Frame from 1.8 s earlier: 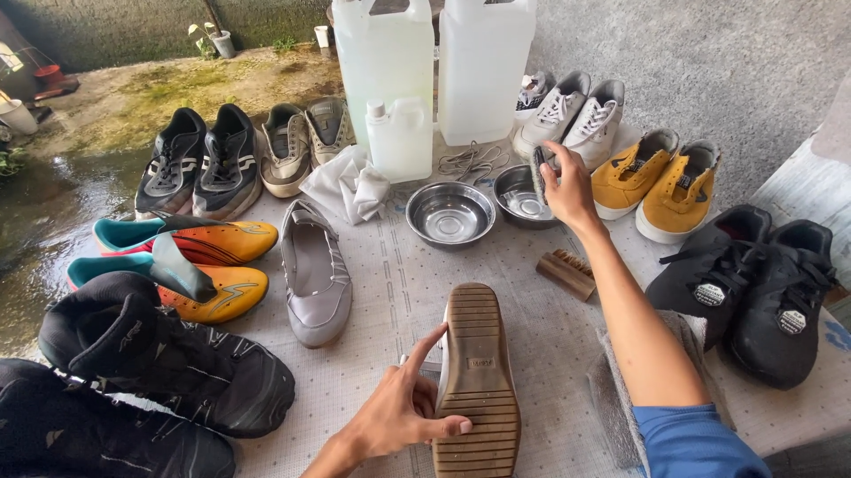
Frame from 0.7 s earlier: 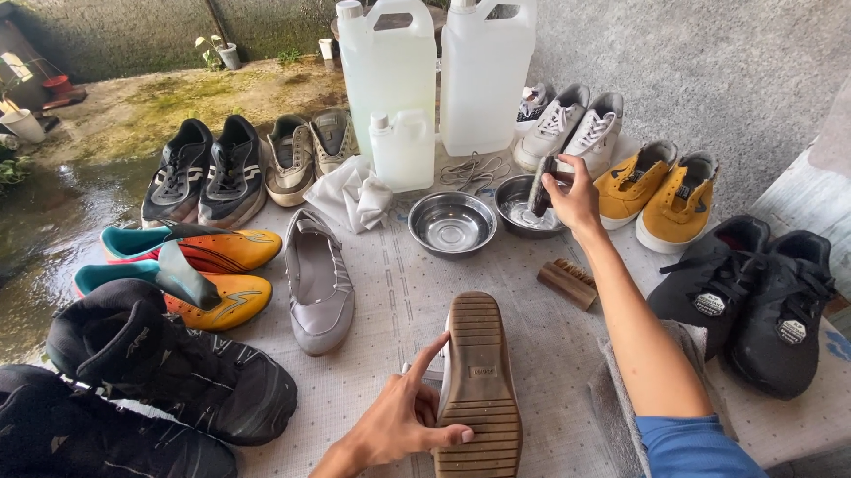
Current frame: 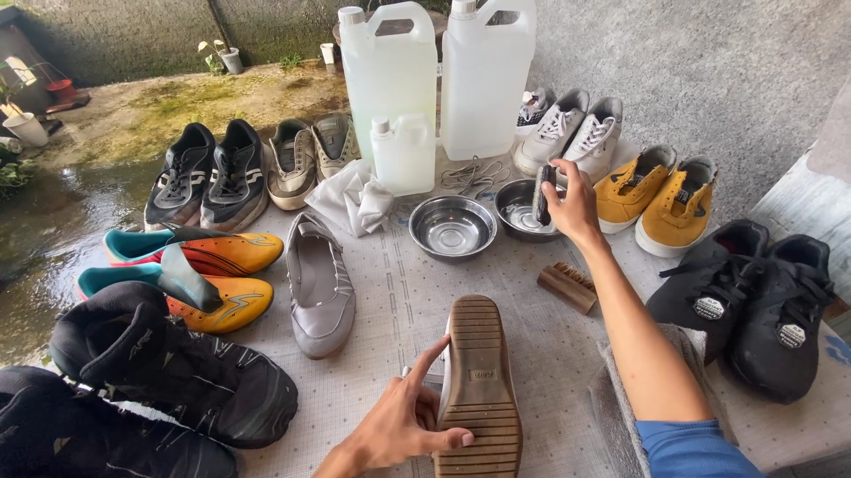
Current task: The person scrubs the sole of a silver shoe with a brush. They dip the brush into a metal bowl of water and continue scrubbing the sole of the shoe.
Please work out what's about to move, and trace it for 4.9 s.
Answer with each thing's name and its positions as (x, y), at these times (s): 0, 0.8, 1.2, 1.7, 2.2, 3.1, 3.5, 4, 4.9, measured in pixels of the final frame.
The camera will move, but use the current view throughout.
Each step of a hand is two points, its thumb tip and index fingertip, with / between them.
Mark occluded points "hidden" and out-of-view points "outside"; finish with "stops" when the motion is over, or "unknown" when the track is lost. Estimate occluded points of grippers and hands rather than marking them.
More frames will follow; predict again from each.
dark scrubbing brush: (544, 194) (544, 182) (538, 176) (538, 178) (554, 176) (547, 186) (551, 190) (541, 192) (536, 193)
right hand: (546, 184)/(552, 163) (543, 180)/(552, 152) (538, 191)/(526, 165) (538, 182)/(536, 152) (561, 168)/(569, 146) (521, 201)/(564, 161) (526, 203)/(553, 171) (519, 202)/(555, 167) (517, 209)/(541, 167)

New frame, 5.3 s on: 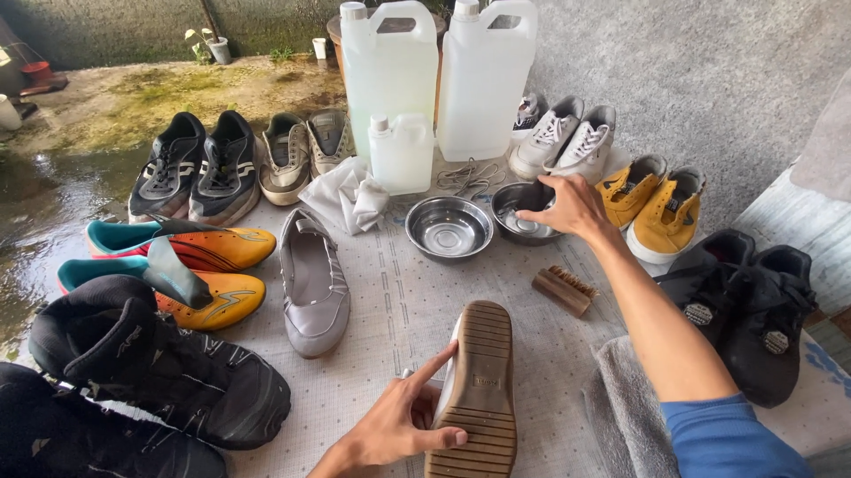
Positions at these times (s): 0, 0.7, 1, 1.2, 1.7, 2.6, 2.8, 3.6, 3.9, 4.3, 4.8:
dark scrubbing brush: (535, 198) (538, 189) (533, 198) (536, 190) (531, 188) (493, 325) (495, 304) (490, 322) (496, 297) (493, 321) (497, 312)
right hand: (518, 216)/(541, 175) (519, 198)/(542, 169) (512, 212)/(539, 178) (513, 199)/(543, 170) (512, 194)/(532, 173) (491, 364)/(474, 307) (482, 336)/(483, 282) (480, 358)/(476, 296) (483, 335)/(488, 276) (483, 359)/(478, 294) (487, 352)/(484, 288)

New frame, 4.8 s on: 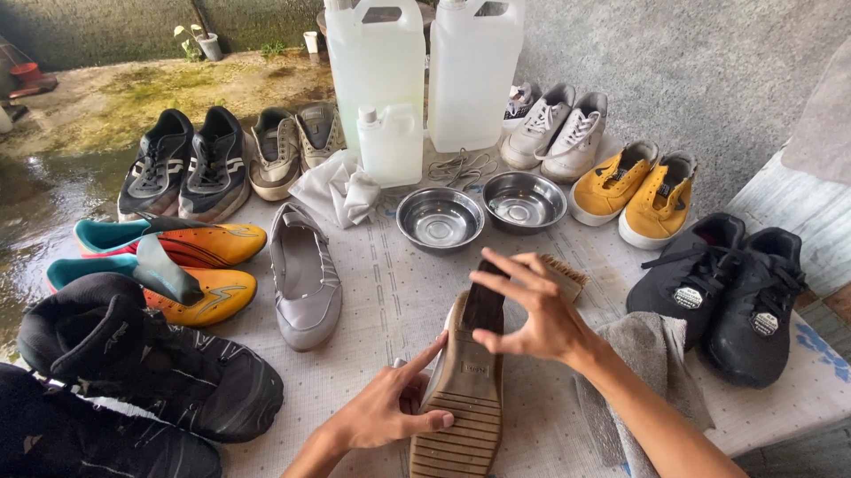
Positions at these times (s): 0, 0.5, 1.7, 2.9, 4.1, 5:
dark scrubbing brush: (485, 300) (487, 291) (471, 324) (497, 305) (503, 321) (482, 277)
right hand: (476, 341)/(472, 277) (470, 326)/(480, 264) (452, 370)/(460, 296) (496, 351)/(479, 287) (508, 365)/(487, 300) (474, 314)/(471, 256)

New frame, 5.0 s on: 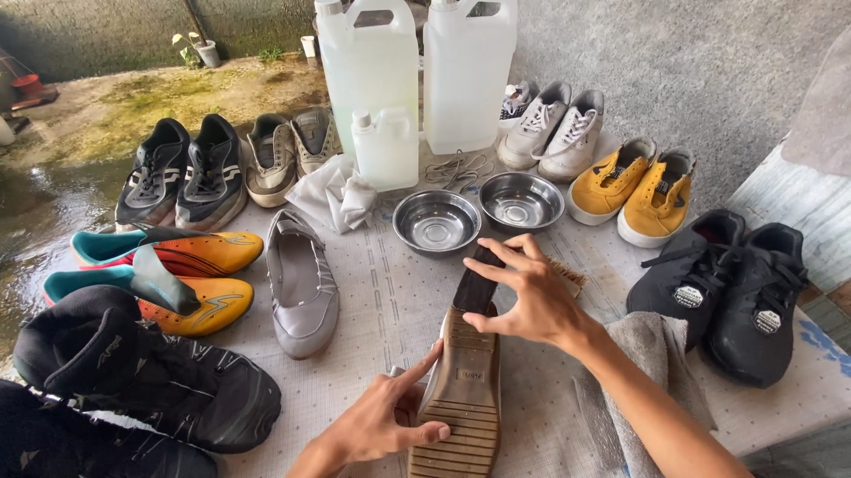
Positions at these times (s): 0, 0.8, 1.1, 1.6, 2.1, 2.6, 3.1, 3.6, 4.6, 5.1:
dark scrubbing brush: (477, 281) (487, 277) (480, 276) (475, 278) (470, 290) (474, 317) (466, 288) (468, 309) (486, 296) (495, 321)
right hand: (470, 319)/(466, 260) (489, 313)/(470, 261) (479, 312)/(469, 256) (469, 317)/(463, 258) (464, 328)/(453, 270) (475, 356)/(450, 302) (459, 324)/(454, 269) (464, 346)/(443, 292) (482, 334)/(472, 280) (501, 363)/(476, 305)

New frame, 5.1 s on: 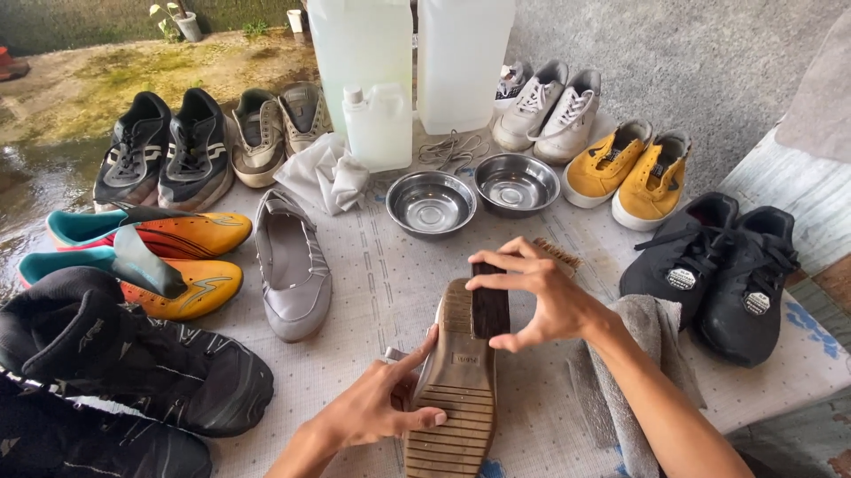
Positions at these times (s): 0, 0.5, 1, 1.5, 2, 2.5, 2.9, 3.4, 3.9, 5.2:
dark scrubbing brush: (489, 303) (493, 297) (498, 276) (483, 270) (465, 267) (465, 301) (471, 280) (472, 295) (474, 307) (494, 280)
right hand: (495, 344)/(470, 287) (495, 340)/(479, 285) (495, 317)/(488, 262) (478, 306)/(469, 252) (454, 297)/(456, 245) (460, 343)/(442, 283) (462, 317)/(454, 257) (471, 334)/(452, 274) (477, 350)/(452, 291) (488, 319)/(482, 264)

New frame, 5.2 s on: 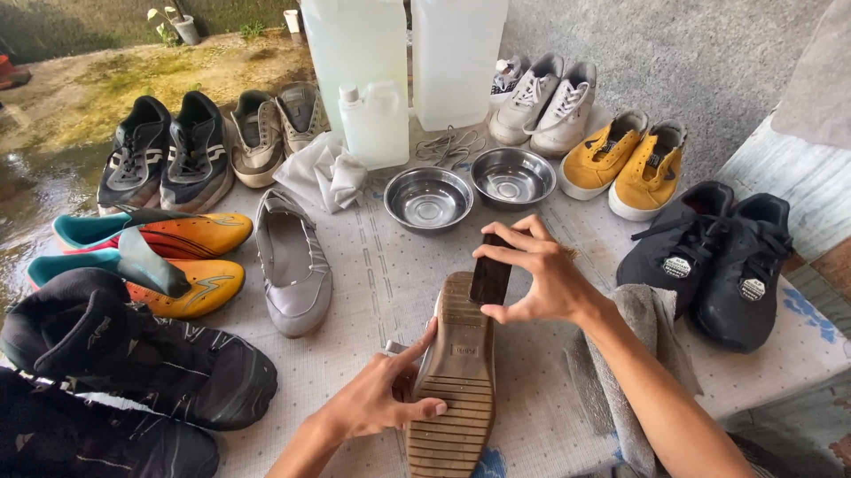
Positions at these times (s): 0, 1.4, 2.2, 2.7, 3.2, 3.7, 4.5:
dark scrubbing brush: (491, 272) (469, 254) (467, 274) (464, 294) (463, 279) stops
right hand: (486, 311)/(479, 257) (451, 278)/(463, 232) (461, 312)/(450, 256) (462, 336)/(439, 278) (452, 314)/(441, 258) (456, 310)/(450, 254) (458, 316)/(449, 259)

